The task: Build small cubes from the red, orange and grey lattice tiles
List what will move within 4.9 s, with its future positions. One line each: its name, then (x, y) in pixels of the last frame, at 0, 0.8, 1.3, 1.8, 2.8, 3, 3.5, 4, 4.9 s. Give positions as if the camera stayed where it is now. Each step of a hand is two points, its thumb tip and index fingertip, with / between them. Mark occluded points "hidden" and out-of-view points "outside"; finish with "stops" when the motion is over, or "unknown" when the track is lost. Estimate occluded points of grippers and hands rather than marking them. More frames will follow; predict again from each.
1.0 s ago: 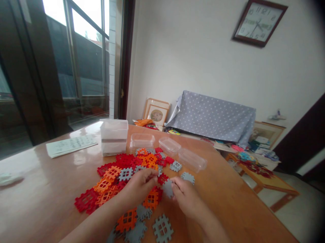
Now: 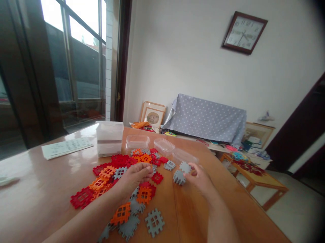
small solid grey tile: (185, 167) (183, 175) (183, 175) (183, 175) (181, 174) stops
left hand: (153, 168)/(153, 169) (173, 159)/(175, 163) (178, 161)/(181, 164) (176, 160)/(183, 163) (183, 175)/(183, 167) (182, 180)/(184, 173) (180, 178)/(180, 168) (179, 179)/(178, 166) (169, 164)/(169, 153)

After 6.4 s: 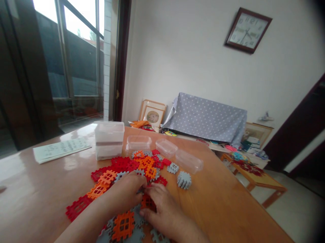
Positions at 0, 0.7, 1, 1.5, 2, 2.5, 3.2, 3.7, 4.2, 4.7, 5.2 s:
small solid grey tile: hidden (151, 177) (155, 181) (183, 170) (187, 174) (185, 177) stops
small solid grey tile: (141, 215) (141, 215) (141, 215) (141, 215) (141, 215) (141, 215) (141, 215) (141, 215) (141, 215) (153, 188) (158, 180)
left hand: (139, 194)/(144, 193) (148, 174)/(148, 170) (153, 176)/(152, 171) (156, 174)/(154, 172) (155, 173)/(153, 174) (153, 172)/(151, 173) (138, 192)/(141, 194) (139, 191)/(141, 195) (141, 190)/(141, 195) (154, 178)/(149, 189) (155, 173)/(151, 181)
right hand: (142, 216)/(141, 192) (154, 192)/(158, 172) (159, 191)/(161, 172) (184, 177)/(186, 168) (189, 179)/(190, 171) (189, 177)/(192, 169) (152, 213)/(147, 195) (150, 235)/(138, 211) (148, 220)/(141, 214) (160, 188)/(158, 195) (163, 191)/(165, 172)

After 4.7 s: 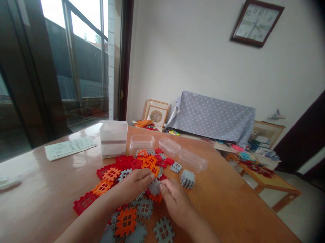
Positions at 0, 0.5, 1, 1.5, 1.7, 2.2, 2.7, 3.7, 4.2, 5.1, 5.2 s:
small solid grey tile: (155, 186) (160, 179) (184, 167) (190, 172) (189, 174) stops
small orange lattice tile: (155, 196) (155, 196) (155, 196) (155, 196) (155, 196) (155, 196) (155, 193) (150, 171) stops
left hand: (155, 176)/(151, 187) (157, 172)/(153, 179) (158, 172)/(156, 178) (158, 173)/(157, 180) (158, 174)/(156, 180) (157, 172)/(155, 178) (152, 195)/(158, 188) (148, 164)/(147, 169) (139, 158)/(140, 161) stops
right hand: (162, 186)/(160, 194) (165, 190)/(167, 170) (186, 176)/(189, 164) (193, 178)/(195, 170) (192, 179)/(193, 171) (192, 172)/(193, 167) (167, 193)/(160, 179) (162, 183)/(160, 173) (160, 159)/(163, 160) (161, 163)/(164, 161) (160, 164)/(163, 161)

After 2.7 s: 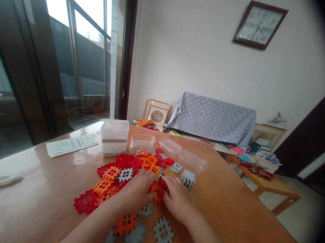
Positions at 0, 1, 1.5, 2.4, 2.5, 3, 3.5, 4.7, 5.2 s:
small orange lattice tile: (156, 192) (152, 170) (150, 169) (150, 169) (150, 169) (150, 168) (160, 196) hidden (169, 196)
left hand: (152, 194)/(158, 188) (149, 163)/(148, 168) (141, 157)/(141, 160) (141, 158)/(142, 160) (141, 158)/(142, 160) (147, 165)/(149, 168) (163, 183)/(161, 191) (151, 181)/(152, 180) (150, 179)/(155, 164)
right hand: (168, 192)/(160, 179) (163, 182)/(161, 173) (160, 158)/(164, 160) (162, 163)/(164, 161) (161, 164)/(163, 161) (156, 180)/(163, 164) (165, 205)/(160, 182) unknown

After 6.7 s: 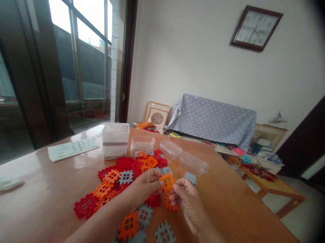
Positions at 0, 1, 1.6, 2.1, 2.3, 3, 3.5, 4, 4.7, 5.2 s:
small orange lattice tile: (167, 182) (173, 196) (172, 201) (172, 198) (172, 198) (171, 198) (169, 196) stops
left hand: (165, 182)/(163, 178) (157, 173)/(155, 173) (151, 168)/(150, 170) (143, 162)/(142, 163) (142, 163)/(140, 164) (139, 166)/(139, 165) (131, 166)/(134, 165) (138, 190)/(137, 166) (138, 176)/(140, 167) (135, 163)/(135, 164)
right hand: (175, 185)/(175, 188) (177, 204)/(175, 193) (175, 212)/(175, 201) (175, 206)/(176, 198) (175, 206)/(174, 196) (174, 207)/(173, 197) (171, 199)/(172, 186) (167, 196)/(164, 191) stops

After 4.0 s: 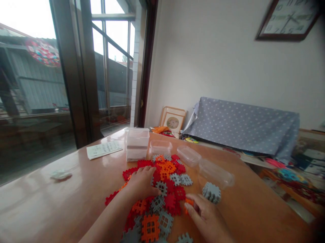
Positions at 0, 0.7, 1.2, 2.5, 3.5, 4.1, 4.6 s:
large grey lattice tile: (185, 239) (185, 239) (185, 239) (188, 239) (187, 205) (173, 178) (157, 167)
left hand: (159, 194)/(157, 169) (158, 180)/(160, 170) (155, 167)/(155, 167) (164, 186)/(165, 179) (180, 189)/(180, 191) (170, 180)/(171, 177) (153, 170)/(156, 165)
right hand: (188, 204)/(184, 199) (188, 203)/(184, 198) (188, 203)/(184, 199) outside/(192, 232) (189, 219)/(188, 201) (197, 198)/(197, 190) (187, 206)/(184, 201)

